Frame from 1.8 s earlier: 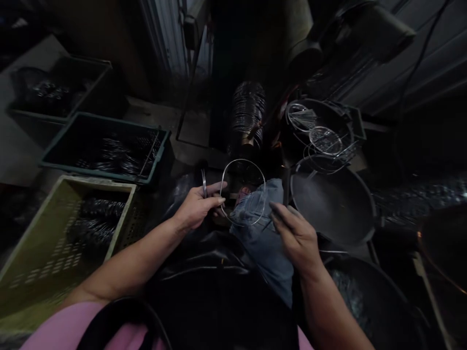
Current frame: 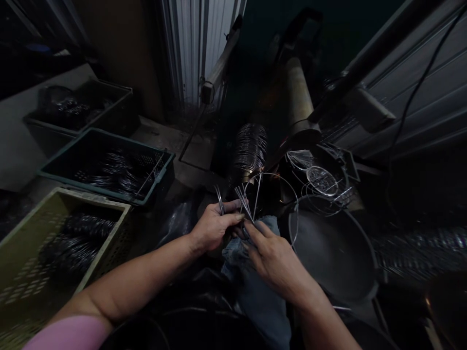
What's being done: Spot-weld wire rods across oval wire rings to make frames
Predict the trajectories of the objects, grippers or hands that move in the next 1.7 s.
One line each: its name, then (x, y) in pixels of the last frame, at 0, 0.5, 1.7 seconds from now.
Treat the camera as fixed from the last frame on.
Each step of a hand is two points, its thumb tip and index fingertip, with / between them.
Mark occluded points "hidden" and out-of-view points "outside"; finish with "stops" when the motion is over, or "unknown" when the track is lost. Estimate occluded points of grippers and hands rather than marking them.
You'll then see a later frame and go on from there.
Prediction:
oval wire ring: (271, 209) (271, 207) (244, 204)
small bundle of bent wire rods: (220, 201) (221, 198) (192, 195)
left hand: (245, 216)/(248, 202) (246, 213)/(250, 199) (216, 207)/(220, 194)

